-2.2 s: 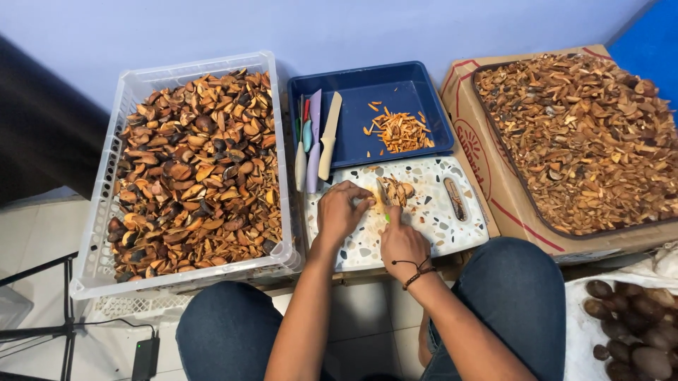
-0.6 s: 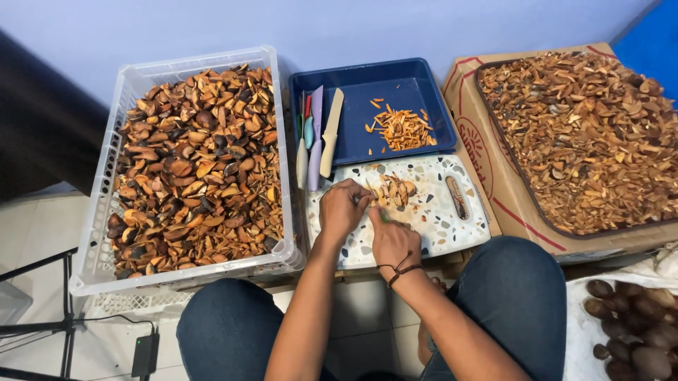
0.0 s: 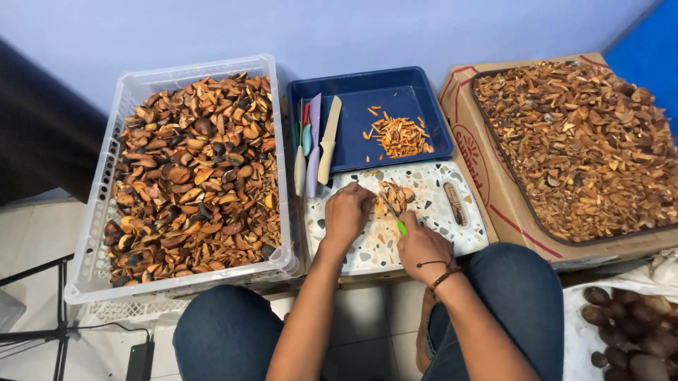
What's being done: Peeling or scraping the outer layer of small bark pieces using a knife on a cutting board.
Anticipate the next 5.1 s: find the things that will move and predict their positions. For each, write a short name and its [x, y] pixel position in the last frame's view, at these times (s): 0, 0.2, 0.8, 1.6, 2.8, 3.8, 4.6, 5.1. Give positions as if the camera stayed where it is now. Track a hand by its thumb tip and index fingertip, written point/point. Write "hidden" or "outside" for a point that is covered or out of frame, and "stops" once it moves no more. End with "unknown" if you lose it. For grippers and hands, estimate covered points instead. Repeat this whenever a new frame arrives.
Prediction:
green-handled knife: [395, 216] [409, 202] [402, 180] [411, 182] [394, 191] [385, 204] [377, 211] [374, 208]
left hand: [373, 202]/[374, 200] [371, 201]/[375, 197] [368, 203]/[372, 199] [377, 209]/[382, 203] [367, 204]/[371, 203] [370, 213]/[367, 199] stops
right hand: [401, 238]/[403, 226] [417, 222]/[415, 210] [402, 199]/[406, 194] [409, 200]/[414, 191] [394, 209]/[390, 199] [390, 225]/[390, 214] [381, 238]/[382, 227] [380, 241]/[381, 227]

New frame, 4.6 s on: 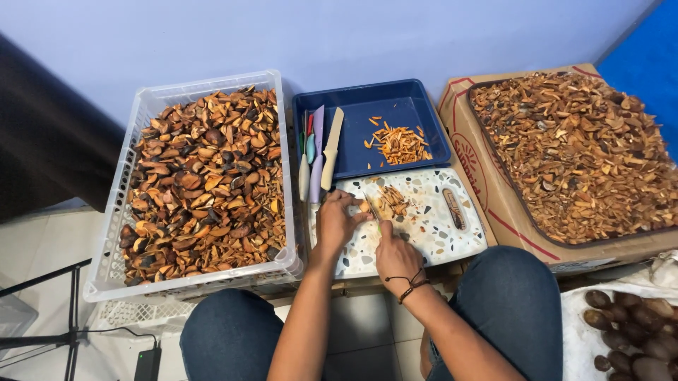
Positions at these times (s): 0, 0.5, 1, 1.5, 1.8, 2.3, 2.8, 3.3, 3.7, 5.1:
right hand: [381, 242]/[382, 232] [381, 245]/[381, 231] [376, 233]/[374, 224] [389, 231]/[391, 219] [383, 234]/[385, 224] [383, 238]/[383, 230] [383, 243]/[383, 230] [378, 242]/[376, 232] [379, 237]/[375, 227] [387, 227]/[387, 221]

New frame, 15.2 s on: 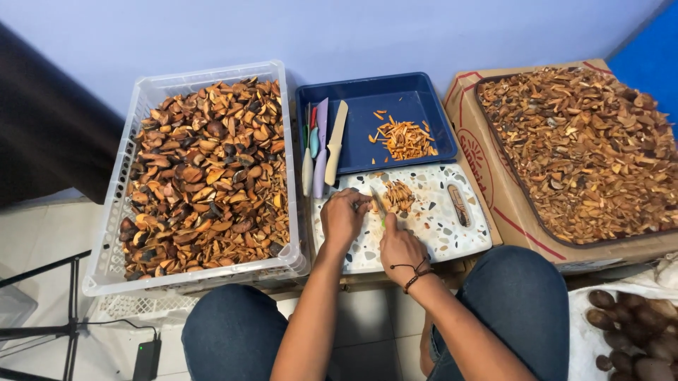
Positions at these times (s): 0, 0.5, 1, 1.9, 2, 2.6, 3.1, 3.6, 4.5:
left hand: [370, 206]/[371, 202] [370, 208]/[369, 205] [370, 207]/[370, 204] [373, 218]/[362, 211] [373, 217]/[362, 212] [369, 213]/[370, 200] [374, 211]/[368, 186] [361, 205]/[366, 191] [366, 209]/[370, 192]

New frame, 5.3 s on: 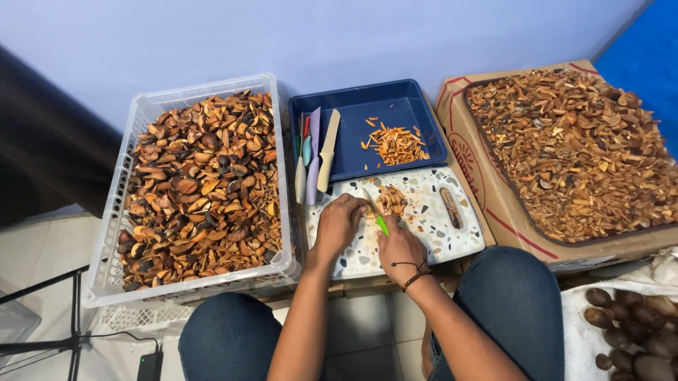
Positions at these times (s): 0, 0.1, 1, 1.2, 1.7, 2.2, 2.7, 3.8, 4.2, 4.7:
left hand: [365, 208]/[370, 205] [364, 214]/[370, 209] [364, 218]/[369, 204] [362, 216]/[364, 193] [371, 223]/[368, 207] [368, 223]/[364, 207] [369, 217]/[367, 213] [369, 216]/[362, 206] [366, 214]/[364, 202] [367, 216]/[364, 190]

